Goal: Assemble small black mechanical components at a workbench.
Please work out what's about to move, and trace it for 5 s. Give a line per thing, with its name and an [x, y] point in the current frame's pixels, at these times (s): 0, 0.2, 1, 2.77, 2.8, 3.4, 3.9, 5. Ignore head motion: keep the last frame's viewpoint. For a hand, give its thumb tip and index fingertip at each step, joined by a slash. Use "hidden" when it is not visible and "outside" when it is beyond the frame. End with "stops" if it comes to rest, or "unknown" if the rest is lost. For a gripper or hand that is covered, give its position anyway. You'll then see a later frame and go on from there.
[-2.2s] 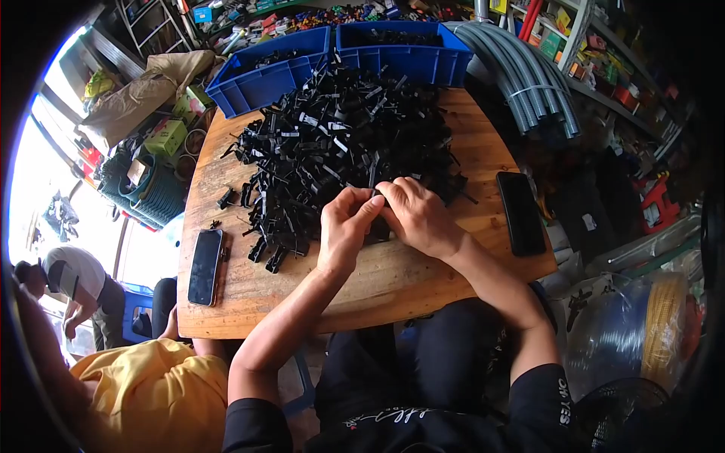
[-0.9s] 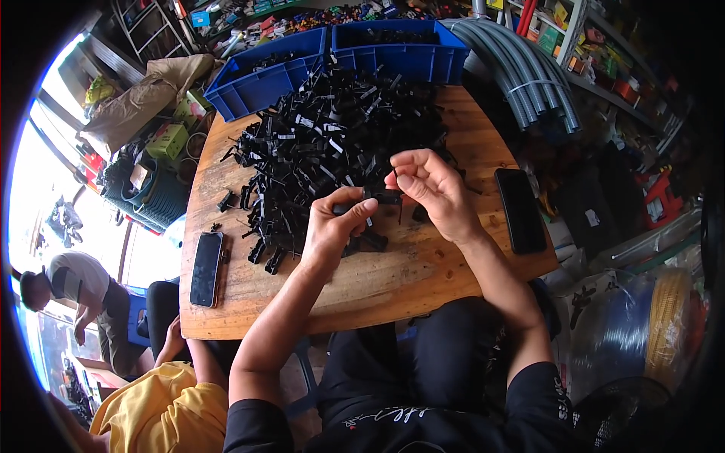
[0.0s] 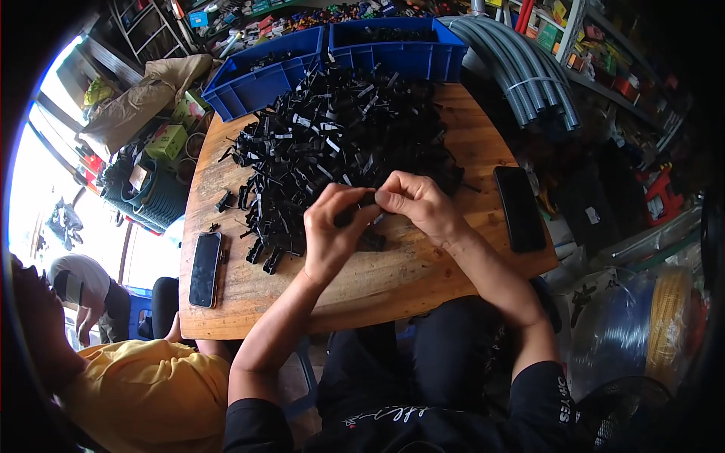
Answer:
black cylindrical hand tool: [348, 214] [320, 202] [334, 206] [346, 220] [350, 220] [329, 202] [356, 213] [335, 209]
left hand: [373, 209]/[367, 194] [348, 188]/[352, 191] [362, 197]/[352, 194] [369, 213]/[364, 197] [368, 213]/[364, 197] [357, 192]/[358, 198] [379, 209]/[369, 203] [366, 200]/[363, 199]
right hand: [379, 196]/[378, 201] [373, 223]/[362, 179] [366, 221]/[374, 193] [381, 200]/[367, 191] [380, 201]/[367, 191] [376, 219]/[365, 183] [379, 207]/[374, 190] [389, 199]/[392, 179]

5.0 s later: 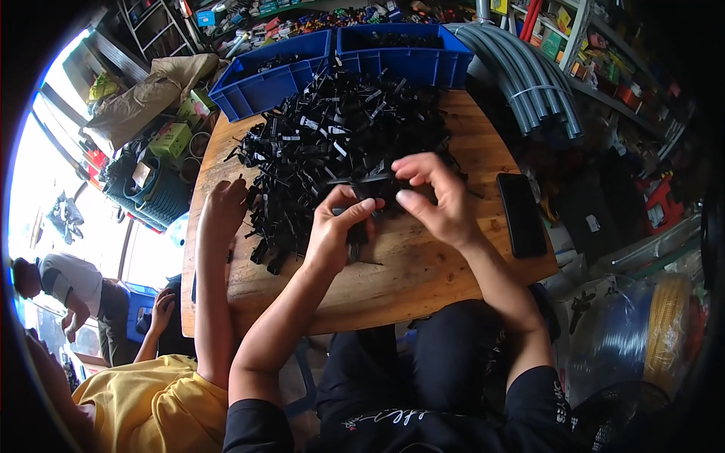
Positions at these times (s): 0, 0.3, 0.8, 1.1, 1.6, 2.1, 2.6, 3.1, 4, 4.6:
black cylindrical hand tool: [341, 211] [356, 213] [352, 214] [360, 220] [343, 209] [353, 208] hidden hidden hidden hidden
left hand: [372, 203]/[369, 201] [384, 219]/[376, 212] [379, 214]/[374, 202] [380, 216]/[374, 203] [370, 202]/[371, 207] [379, 205]/[374, 203] [464, 201]/[455, 179] [459, 192]/[449, 161] [407, 227]/[409, 215] [405, 224]/[405, 213]
right hand: [395, 202]/[399, 183] [390, 201]/[385, 189] [386, 207]/[386, 201] [387, 203]/[386, 206] [381, 224]/[375, 194] [384, 209]/[382, 196] [470, 183]/[445, 169] [451, 179]/[422, 167] [466, 5]/[468, 21] [407, 171]/[398, 151]

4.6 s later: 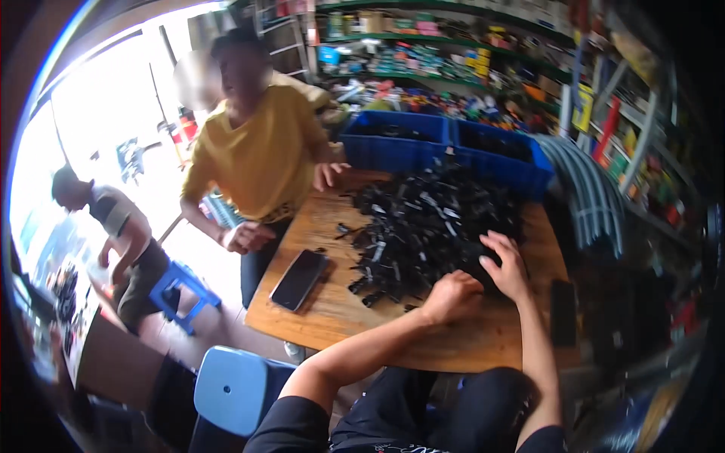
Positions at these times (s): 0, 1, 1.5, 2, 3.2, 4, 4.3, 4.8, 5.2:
black cylindrical hand tool: hidden hidden hidden [453, 273] [451, 276] [431, 257] [436, 262] [448, 274] [430, 256]
left hand: [476, 300]/[478, 291] [473, 275]/[478, 254] [468, 273]/[473, 261] [465, 276]/[468, 265] [467, 276]/[462, 271] [453, 252]/[453, 261] [456, 261]/[462, 257] [465, 278]/[467, 266] [454, 254]/[455, 255]
right hand: [487, 259]/[486, 242] [494, 256]/[495, 246] [491, 259]/[494, 246] [479, 267]/[476, 268] [469, 279]/[471, 263] [469, 283]/[465, 277] [491, 258]/[490, 245] [475, 269]/[474, 271] [466, 284]/[473, 256]

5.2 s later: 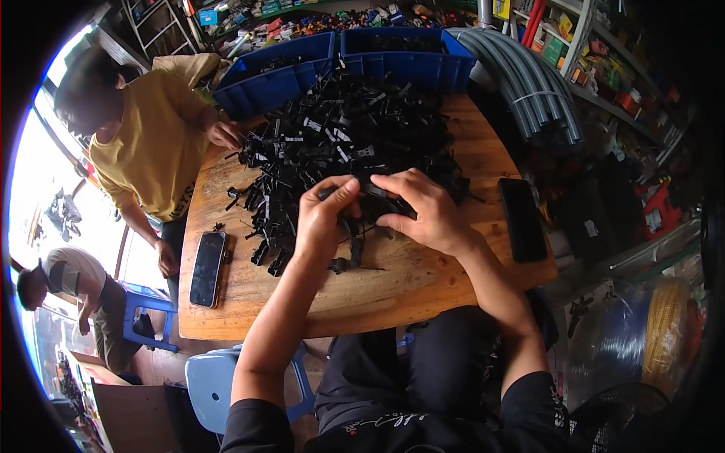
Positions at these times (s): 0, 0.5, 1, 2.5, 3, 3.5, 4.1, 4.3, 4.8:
black cylindrical hand tool: [326, 194] [354, 205] [335, 189] [343, 201] [336, 197] [325, 190] [358, 204] [372, 211] [327, 194]
small black plastic clip: hidden hidden hidden hidden hidden [379, 175] [383, 192] [393, 197] [371, 192]
left hand: [355, 182]/[359, 182] [375, 197]/[375, 194] [360, 192]/[354, 171] [372, 194]/[370, 196] [363, 188]/[356, 190] [353, 183]/[355, 171] [385, 205]/[379, 192] [385, 209]/[379, 191] [355, 181]/[358, 187]
right hand: [382, 216]/[377, 179] [383, 204]/[379, 188] [400, 191]/[399, 185] [384, 213]/[378, 184] [377, 216]/[378, 190] [394, 189]/[396, 182] [392, 193]/[390, 186] [396, 189]/[394, 193] [380, 215]/[374, 180]

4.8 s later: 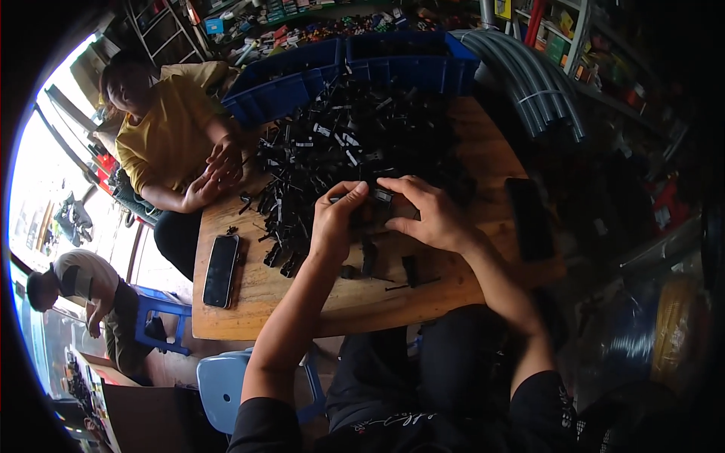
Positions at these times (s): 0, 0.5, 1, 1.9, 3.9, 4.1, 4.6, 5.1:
black cylindrical hand tool: [338, 198] [367, 212] hidden hidden hidden hidden hidden [329, 200]
left hand: [364, 185]/[368, 191] [393, 206]/[388, 205] [422, 204]/[410, 177] [408, 269]/[426, 252] [374, 200]/[377, 201] [383, 206]/[382, 206] [337, 188]/[335, 187] [353, 197]/[352, 184]
right hand: [390, 218]/[383, 184] [396, 212]/[393, 193] [418, 200]/[397, 197] [460, 9]/[455, 25] [388, 215]/[379, 189] [390, 215]/[382, 193] [377, 234]/[369, 211] [411, 173]/[404, 169]

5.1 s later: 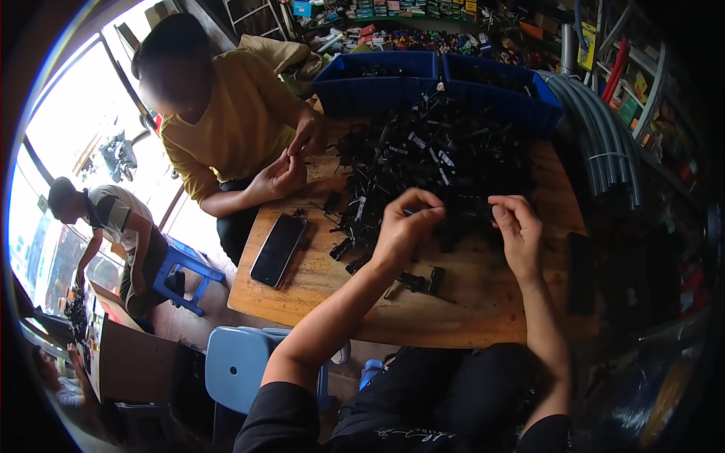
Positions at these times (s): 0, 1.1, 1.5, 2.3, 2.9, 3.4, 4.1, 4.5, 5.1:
black cylindrical hand tool: [413, 211] [430, 235] [435, 239] [432, 234] hidden hidden [452, 248] [428, 225] [439, 232]
small black plastic clip: hidden hidden hidden hidden hidden [473, 224] [473, 237] [469, 241] [466, 232]
left hand: [437, 214]/[438, 202] [454, 236]/[453, 220] [455, 239]/[455, 226] [460, 232]/[452, 227] [460, 243]/[464, 217] [463, 232]/[456, 218] [468, 247]/[464, 231] [455, 220]/[451, 223] [459, 229]/[451, 227]
right hand: [498, 206]/[491, 201] [468, 227]/[466, 226] [466, 225]/[466, 230] [461, 239]/[464, 219] [480, 263]/[479, 251] [498, 226]/[492, 218] [480, 229]/[478, 231] [467, 256]/[466, 219] [463, 240]/[467, 217]

